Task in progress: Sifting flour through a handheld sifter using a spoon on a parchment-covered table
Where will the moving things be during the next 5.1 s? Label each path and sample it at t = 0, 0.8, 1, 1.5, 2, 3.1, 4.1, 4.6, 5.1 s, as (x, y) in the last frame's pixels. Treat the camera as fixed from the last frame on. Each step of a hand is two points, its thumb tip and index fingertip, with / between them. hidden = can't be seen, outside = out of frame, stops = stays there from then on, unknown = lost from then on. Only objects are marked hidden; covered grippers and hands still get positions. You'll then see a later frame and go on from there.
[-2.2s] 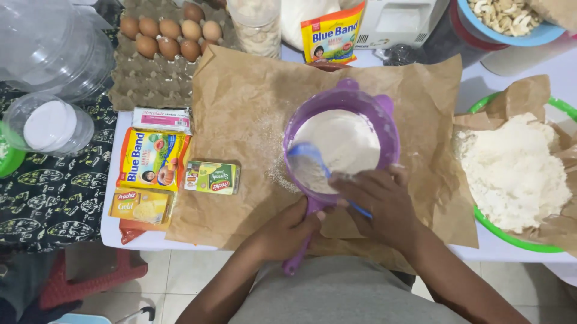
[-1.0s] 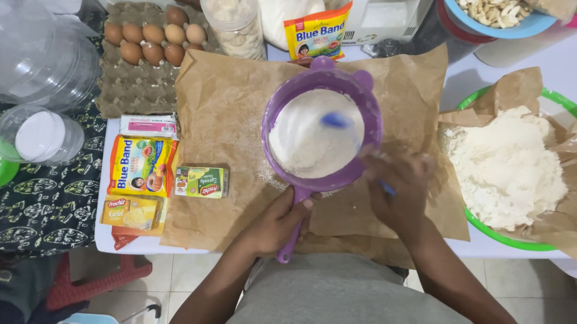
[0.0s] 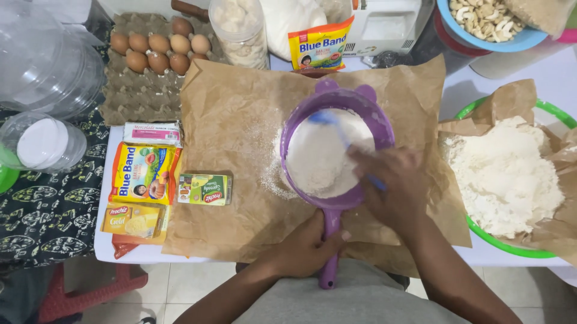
purple handheld sifter: (335, 153) (309, 127) (311, 113) (334, 121) (326, 127) (329, 144) (338, 142) (334, 152) (328, 138)
blue plastic spoon: (344, 142) (332, 176) (357, 128) (349, 113) (368, 123) (340, 143) (344, 157) (345, 133) (350, 136)
left hand: (346, 234)/(345, 222) (324, 205)/(327, 191) (311, 187)/(312, 185) (313, 189)/(322, 186) (308, 192)/(316, 192) (282, 199)/(298, 190) (315, 207)/(319, 205) (318, 215)/(317, 220) (312, 203)/(316, 205)
right hand: (358, 171)/(350, 154) (346, 196)/(336, 187) (362, 152)/(356, 141) (355, 139)/(346, 128) (372, 148)/(367, 137) (358, 169)/(346, 165) (346, 163)/(357, 164) (370, 112)/(353, 122) (354, 169)/(346, 153)

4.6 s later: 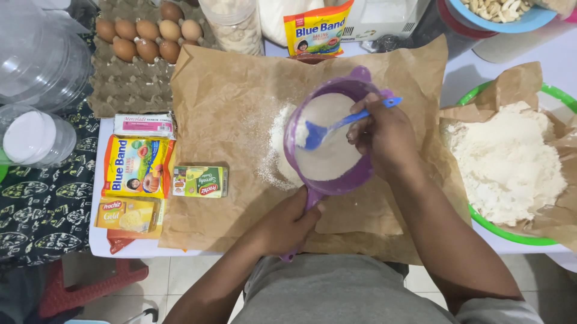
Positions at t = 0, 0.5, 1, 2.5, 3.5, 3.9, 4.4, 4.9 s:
purple handheld sifter: (334, 141) (327, 127) (333, 135) (323, 121) (289, 112) (308, 129) (318, 139) (315, 140)
blue plastic spoon: (344, 121) (350, 125) (347, 123) (326, 162) (371, 121) (392, 121) (400, 120) (401, 122)
left hand: (318, 207)/(317, 211) (311, 195)/(315, 196) (317, 204)/(321, 205) (312, 187)/(320, 192) (298, 179)/(312, 173) (309, 193)/(321, 191) (315, 201)/(326, 200) (312, 199)/(321, 200)
right hand: (371, 99)/(353, 110) (355, 159)/(346, 142) (364, 141)/(351, 131) (340, 180)/(330, 172) (387, 157)/(376, 141) (418, 152)/(400, 140) (428, 148)/(408, 139) (430, 149)/(412, 137)

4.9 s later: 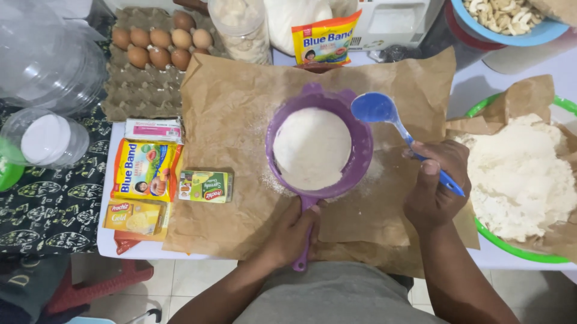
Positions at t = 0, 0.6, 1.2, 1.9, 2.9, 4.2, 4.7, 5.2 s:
purple handheld sifter: (318, 148) (322, 145) (332, 149) (328, 149) (322, 149) (328, 156) (330, 154) (320, 149)
blue plastic spoon: (404, 134) (386, 140) (340, 159) (331, 149) (337, 151) (333, 132) (323, 135) (356, 118)
left hand: (314, 208)/(323, 208) (319, 207)/(320, 219) (328, 213)/(329, 220) (323, 213)/(324, 229) (318, 211)/(324, 217) (321, 220)/(321, 232) (326, 219)/(326, 228) (319, 213)/(325, 214)
right hand: (433, 162)/(415, 149) (408, 160)/(393, 152) (335, 145)/(343, 153) (341, 118)/(337, 136) (331, 131)/(339, 148) (340, 112)/(343, 120) (332, 123)/(334, 122) (358, 121)/(359, 117)

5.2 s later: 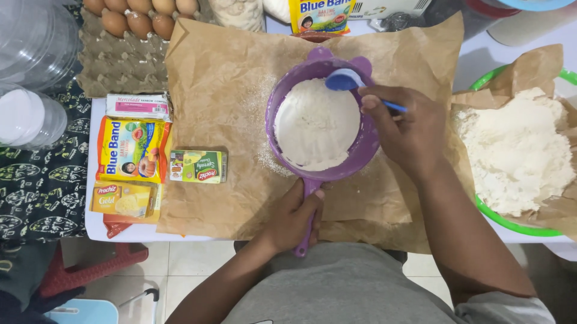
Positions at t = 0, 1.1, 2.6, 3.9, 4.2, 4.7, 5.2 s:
blue plastic spoon: (362, 90) (308, 143) (416, 56) (407, 57) (411, 57) (404, 61) (406, 66)
left hand: (320, 192)/(326, 193) (312, 192)/(316, 198) (309, 193)/(318, 197) (312, 199)/(315, 205) (309, 195)/(314, 203) (311, 198)/(318, 204) (315, 194)/(323, 197)
right hand: (364, 94)/(365, 90) (325, 165)/(315, 159) (448, 99)/(434, 74) (443, 105)/(428, 78) (447, 105)/(430, 80) (442, 106)/(426, 82) (442, 106)/(432, 87)

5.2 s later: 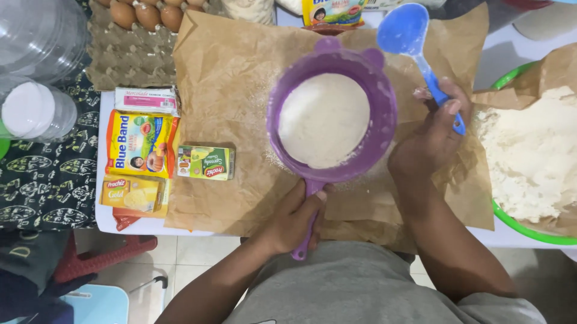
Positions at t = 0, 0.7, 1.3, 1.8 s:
purple handheld sifter: (330, 121) (334, 134) (320, 133) (315, 120)
blue plastic spoon: (422, 63) (343, 125) (355, 117) (339, 143)
left hand: (322, 195)/(330, 198) (333, 198)/(332, 214) (322, 201)/(325, 212) (314, 189)/(321, 190)
right hand: (460, 107)/(449, 86) (357, 116)/(355, 121) (367, 110)/(367, 112) (366, 155)/(353, 164)

